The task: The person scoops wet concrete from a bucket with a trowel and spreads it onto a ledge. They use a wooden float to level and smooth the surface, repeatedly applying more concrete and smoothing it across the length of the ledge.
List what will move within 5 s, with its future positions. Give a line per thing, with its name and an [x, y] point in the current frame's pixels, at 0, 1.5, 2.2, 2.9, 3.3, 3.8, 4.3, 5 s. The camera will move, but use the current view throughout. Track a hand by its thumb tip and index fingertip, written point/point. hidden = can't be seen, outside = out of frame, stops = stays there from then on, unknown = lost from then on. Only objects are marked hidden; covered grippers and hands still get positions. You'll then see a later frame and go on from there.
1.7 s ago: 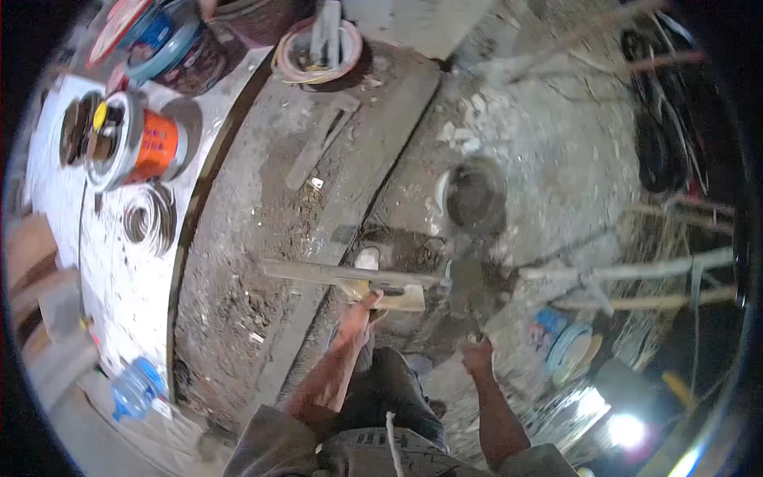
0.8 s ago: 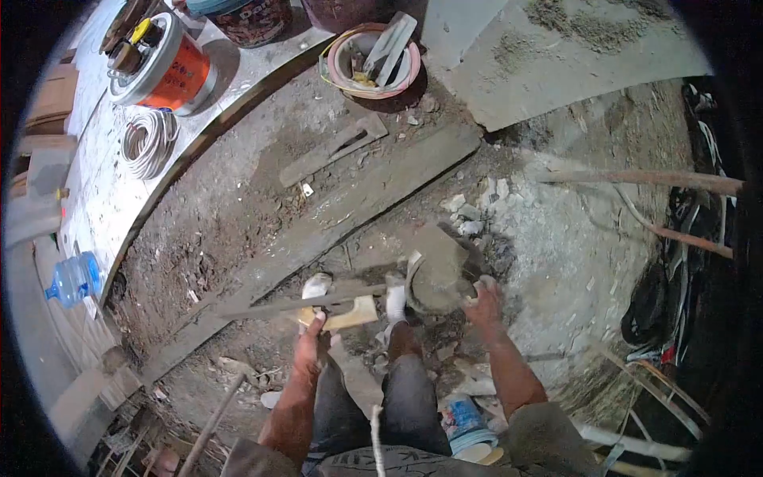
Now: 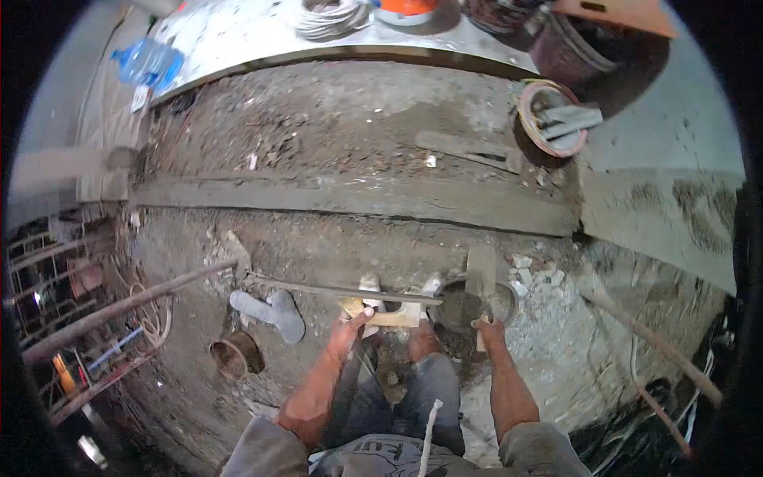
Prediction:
wooden float with handle: [355, 298] [301, 331] [383, 299] [372, 292] [367, 298] [363, 300] [395, 279] [438, 236]
metal trowel: [482, 284] [275, 246] [350, 239] [332, 272] [336, 279] [342, 282] [386, 227] [482, 191]
dark bucket of wet concrete: [472, 305] [327, 257] stops
left hand: [369, 311]/[370, 305] [308, 338]/[312, 336] [397, 303]/[398, 306] [388, 293]/[389, 290] [381, 299]/[381, 297] [376, 305]/[376, 297] [399, 288]/[395, 279] [430, 242]/[433, 230]
right hand: [475, 324]/[488, 312] [298, 277]/[312, 253] [389, 244]/[389, 229] [358, 278]/[360, 265] [359, 283]/[363, 271] [361, 286]/[370, 280] [418, 231]/[424, 223] [500, 205]/[503, 200]

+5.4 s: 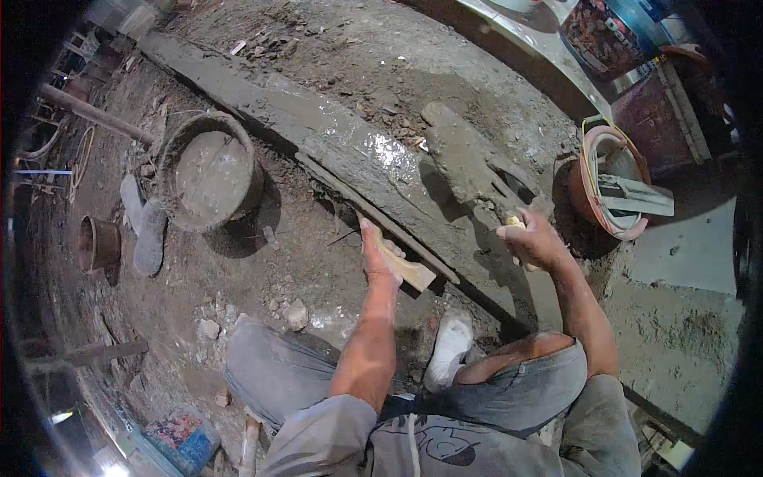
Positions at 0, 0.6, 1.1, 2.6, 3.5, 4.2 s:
wooden float with handle: [379, 227] [384, 224] [384, 223] [384, 222] [381, 222] [344, 197]
metal trowel: [475, 185] [428, 194] [438, 182] [492, 263] [489, 263] [494, 252]
left hand: [361, 221]/[383, 224] [363, 219]/[385, 222] [362, 220]/[385, 223] [364, 218]/[387, 219] [363, 216]/[387, 217] [317, 189]/[339, 190]
right hand: [502, 232]/[507, 229] [466, 247]/[479, 228] [465, 244]/[485, 228] [526, 299]/[534, 295] [528, 298]/[537, 294] [532, 303]/[541, 296]

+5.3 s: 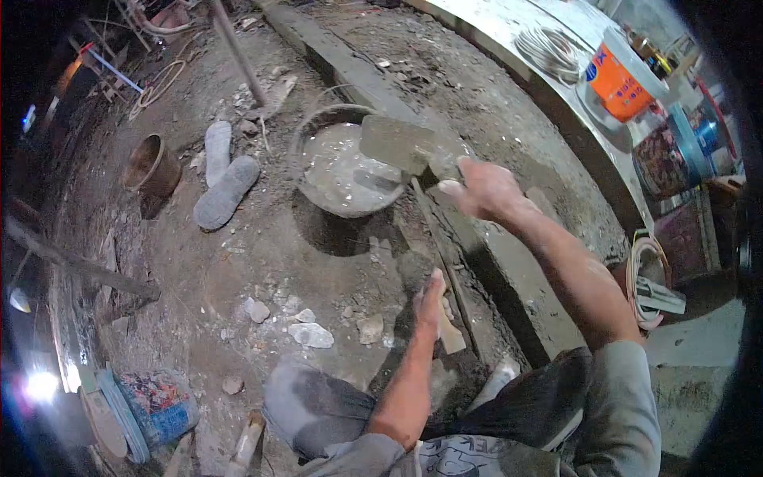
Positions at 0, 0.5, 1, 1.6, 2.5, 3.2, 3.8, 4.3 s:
wooden float with handle: [445, 280] [437, 279] [447, 295] [445, 295] [446, 266] [472, 239] [475, 233] [470, 229]
metal trowel: [409, 150] [344, 150] [340, 163] [338, 183] [401, 146] [520, 213] [507, 215] [515, 199]
left hand: [435, 273]/[442, 288] [419, 281]/[432, 282] [429, 305]/[440, 297] [424, 285]/[432, 292] [431, 269]/[441, 278] [461, 231]/[470, 245] stops
right hand: [447, 187]/[469, 177] [363, 171]/[385, 158] [357, 186]/[384, 178] [355, 201]/[379, 210] [432, 170]/[439, 187] [541, 258]/[545, 259] [528, 257]/[541, 250] [531, 251]/[544, 241]

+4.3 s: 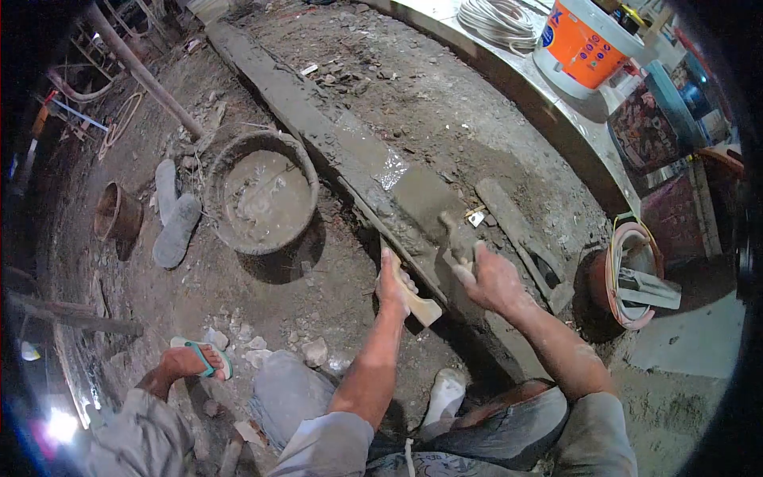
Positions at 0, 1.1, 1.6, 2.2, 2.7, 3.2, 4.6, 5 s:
wooden float with handle: [393, 248] [402, 256] stops
metal trowel: [435, 211] [429, 219] [474, 284] [421, 224] [424, 179] [466, 278] [490, 271] [491, 277]
right hand: [459, 273]/[478, 257] [456, 250]/[474, 249] [508, 322]/[526, 319] [455, 260]/[473, 255] [448, 210]/[465, 218] [501, 313]/[514, 310] [519, 317]/[534, 309] [521, 326]/[539, 320]

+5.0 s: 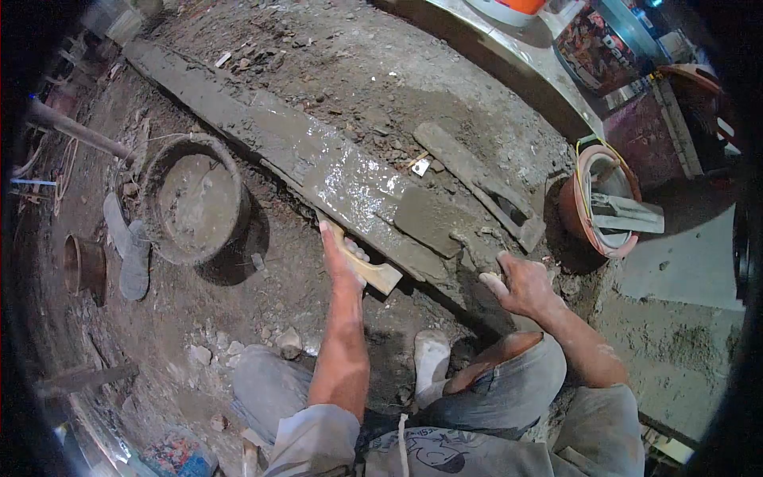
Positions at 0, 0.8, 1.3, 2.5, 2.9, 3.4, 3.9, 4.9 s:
wooden float with handle: [346, 227] [345, 226] [344, 227] [344, 227] [345, 231] [363, 243] [425, 291] [429, 290]
metal trowel: [441, 229] [413, 194] [413, 236] [486, 284] [453, 264] [491, 274] [495, 259] [447, 248]
left hand: [321, 225]/[344, 225] [321, 225]/[346, 221] [321, 224]/[346, 222] [321, 224]/[347, 228] [322, 225]/[345, 228] [339, 238]/[361, 241] [404, 290]/[424, 299] [410, 291]/[427, 295]
right hand: [486, 278]/[506, 268] [456, 235]/[474, 234] [458, 266]/[471, 255] [531, 317]/[541, 308] [497, 293]/[509, 285] [526, 315]/[533, 311] [532, 303]/[537, 299] [494, 285]/[503, 277]

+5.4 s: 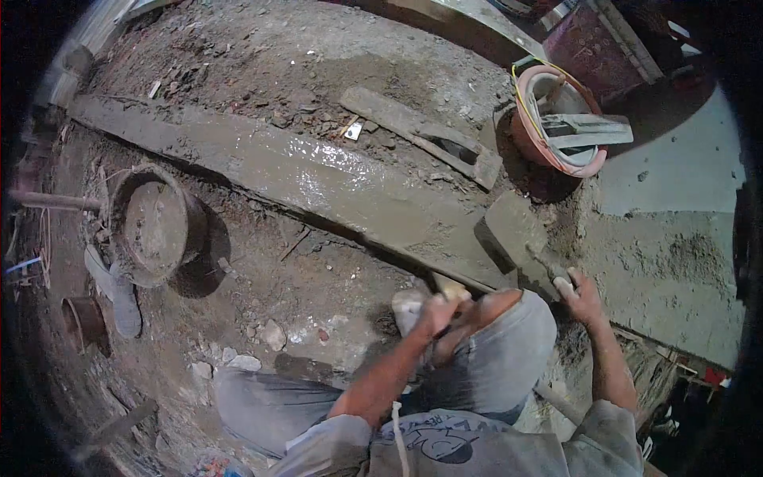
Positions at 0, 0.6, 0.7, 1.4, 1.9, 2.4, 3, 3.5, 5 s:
wooden float with handle: [439, 274] [440, 311] [431, 311] [299, 284] [288, 283] [293, 282] [312, 276] [261, 265] [156, 302]
metal trowel: [522, 238] [519, 206] [530, 204] [517, 202] [451, 226] [397, 231] [500, 273] [389, 201] [98, 214]
left hand: [460, 301]/[453, 307] [460, 344]/[455, 341] [446, 340]/[446, 336] [314, 318]/[315, 307] [304, 321]/[303, 313] [303, 309]/[303, 303] [323, 310]/[318, 301] [279, 297]/[289, 286] [171, 318]/[186, 313]
right hand: [557, 284]/[564, 281] [561, 274]/[570, 266] [566, 280]/[577, 272] [543, 295]/[551, 305] [466, 292]/[475, 310] [384, 277]/[406, 286] [481, 313]/[487, 323] [401, 291]/[432, 295] [130, 250]/[147, 207]

